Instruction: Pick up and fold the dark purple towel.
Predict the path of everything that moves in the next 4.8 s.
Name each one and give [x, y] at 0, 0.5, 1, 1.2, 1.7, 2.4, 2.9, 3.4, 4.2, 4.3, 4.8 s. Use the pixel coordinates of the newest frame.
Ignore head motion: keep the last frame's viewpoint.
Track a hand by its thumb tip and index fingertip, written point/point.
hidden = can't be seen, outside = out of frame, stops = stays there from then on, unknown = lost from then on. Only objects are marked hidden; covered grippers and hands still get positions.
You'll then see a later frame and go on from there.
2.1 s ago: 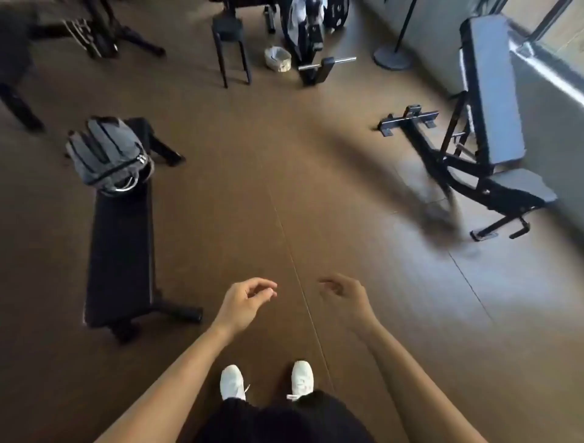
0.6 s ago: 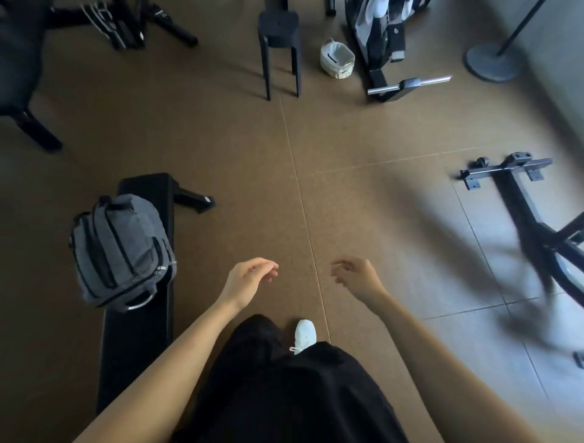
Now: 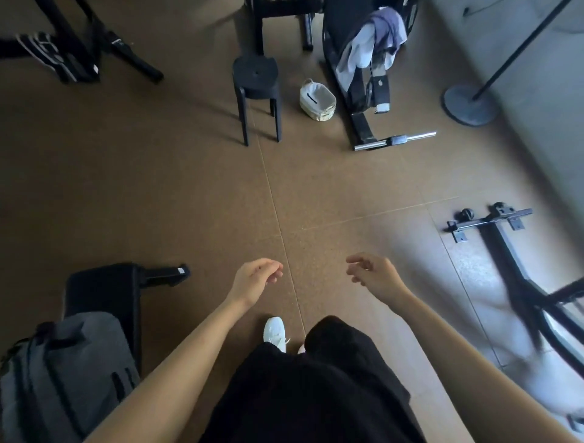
dark purple towel: [388, 25] [388, 25] [388, 25] [388, 25] [388, 25] [388, 25] [372, 27] [373, 22] outside [333, 0] [313, 26]
left hand: [274, 265]/[284, 271] [295, 141]/[301, 145] [293, 56]/[298, 61] [301, 18]/[306, 21] outside outside [380, 7]/[388, 9] [368, 3]/[370, 2] outside outside [318, 7]/[318, 3]
right hand: [354, 269]/[347, 264] [344, 158]/[338, 157] [341, 64]/[337, 61] [340, 32]/[336, 31] outside outside [386, 12]/[393, 14] [376, 14]/[378, 15] outside outside [323, 13]/[324, 10]

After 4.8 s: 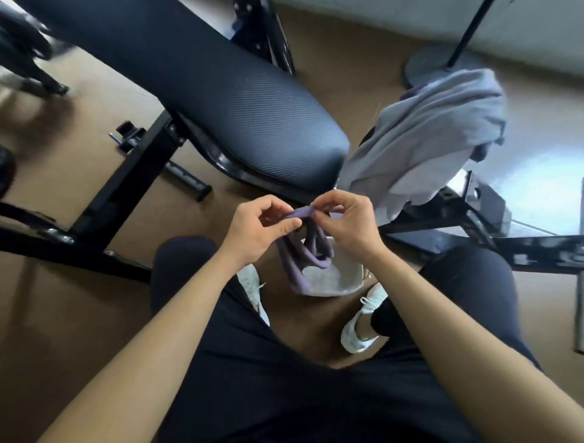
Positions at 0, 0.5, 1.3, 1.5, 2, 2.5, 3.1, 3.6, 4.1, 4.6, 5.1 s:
dark purple towel: [303, 248] [291, 266] [321, 306] [322, 310] [355, 262] [316, 315] [334, 281] [320, 303] [329, 266] [301, 302] [332, 288]
left hand: [298, 222]/[293, 215] [260, 206]/[257, 212] [319, 282]/[321, 276] [320, 288]/[320, 277] [310, 284]/[312, 281] [323, 284]/[328, 280] [318, 280]/[318, 279] [319, 291]/[319, 280] [305, 275]/[306, 264] [314, 278]/[316, 267] [315, 279]/[324, 269]
right hand: [314, 215]/[314, 211] [343, 286]/[349, 284] [325, 285]/[321, 273] [333, 276]/[334, 269] [384, 243]/[387, 240] [325, 287]/[321, 280] [349, 272]/[350, 255] [347, 266]/[349, 270] [361, 262]/[364, 253] [331, 283]/[327, 275] [325, 283]/[329, 274]

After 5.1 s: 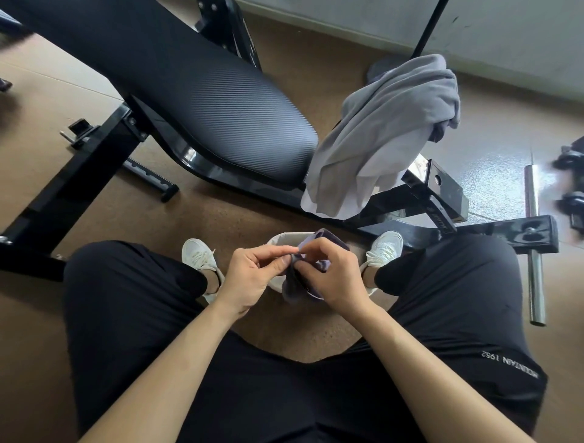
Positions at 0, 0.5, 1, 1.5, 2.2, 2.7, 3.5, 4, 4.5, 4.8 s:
dark purple towel: [306, 272] [286, 293] [283, 254] [284, 246] [294, 245] [289, 236] [301, 233] [304, 267] [300, 261] [302, 258]
left hand: [287, 259]/[296, 247] [284, 260]/[292, 248] [236, 228]/[243, 218] [213, 204]/[220, 198] [219, 212]/[226, 207] [221, 215]/[229, 209] [257, 229]/[257, 223] [296, 250]/[297, 243] [288, 251]/[296, 237] [286, 250]/[290, 233]
right hand: [297, 263]/[301, 253] [296, 271]/[300, 260] [323, 278]/[325, 275] [347, 244]/[347, 222] [356, 225]/[360, 226] [363, 221]/[366, 219] [339, 230]/[338, 223] [309, 250]/[311, 243] [300, 259]/[303, 240] [310, 252]/[308, 241]

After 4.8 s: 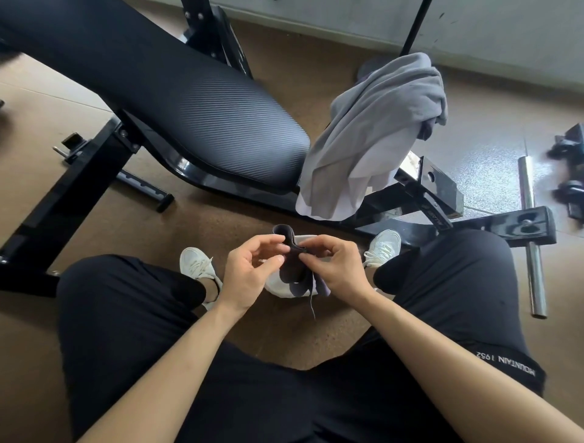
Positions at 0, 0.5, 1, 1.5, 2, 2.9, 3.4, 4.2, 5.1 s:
dark purple towel: [296, 263] [293, 275] [290, 275] [277, 276] [294, 266] [312, 246] [303, 254] [293, 256] [298, 260]
left hand: [279, 256]/[283, 239] [279, 283]/[284, 253] [277, 264]/[276, 257] [273, 251]/[273, 245] [284, 271]/[283, 251] [257, 245]/[258, 249] [258, 248]/[254, 221] [293, 283]/[280, 222] [284, 264]/[288, 229]
right hand: [304, 257]/[301, 246] [316, 259]/[312, 251] [326, 259]/[318, 242] [291, 275]/[276, 249] [301, 244]/[296, 241] [379, 209]/[378, 205] [356, 234]/[341, 218] [304, 277]/[299, 227] [308, 260]/[290, 235]

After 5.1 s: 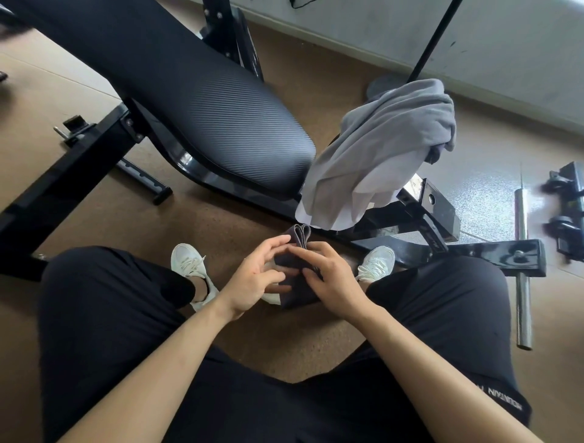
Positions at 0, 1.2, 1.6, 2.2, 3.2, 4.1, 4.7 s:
dark purple towel: [296, 269] [297, 264] [297, 261] [296, 259] [298, 261] [279, 269] [270, 273]
left hand: [281, 273]/[290, 237] [290, 290]/[287, 238] [293, 280]/[279, 232] [287, 267]/[285, 234] [297, 276]/[280, 257] [262, 274]/[257, 269] [254, 266]/[255, 271]
right hand: [306, 270]/[290, 244] [312, 283]/[307, 243] [299, 281]/[304, 234] [307, 273]/[310, 226] [305, 262]/[328, 226] [286, 276]/[286, 258] [277, 283]/[278, 265]

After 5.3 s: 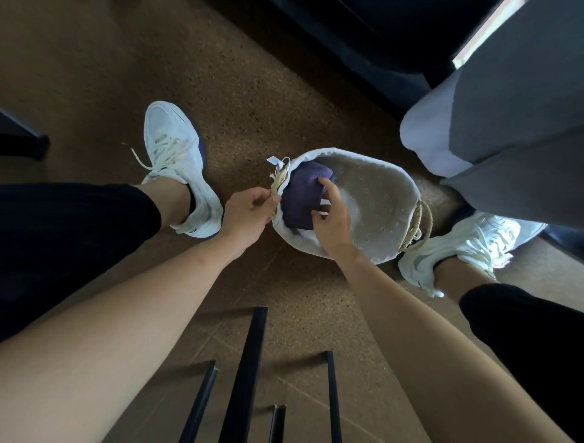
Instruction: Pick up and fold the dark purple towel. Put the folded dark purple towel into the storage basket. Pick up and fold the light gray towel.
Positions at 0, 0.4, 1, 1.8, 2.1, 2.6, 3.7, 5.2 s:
light gray towel: [522, 114] [522, 114] [522, 114] outside outside outside [332, 215] [334, 230]
left hand: [277, 194]/[279, 198] [277, 195]/[278, 197] [292, 205]/[302, 190] unknown
right hand: [315, 213]/[321, 182] [313, 212]/[324, 177] [366, 248]/[361, 247] unknown

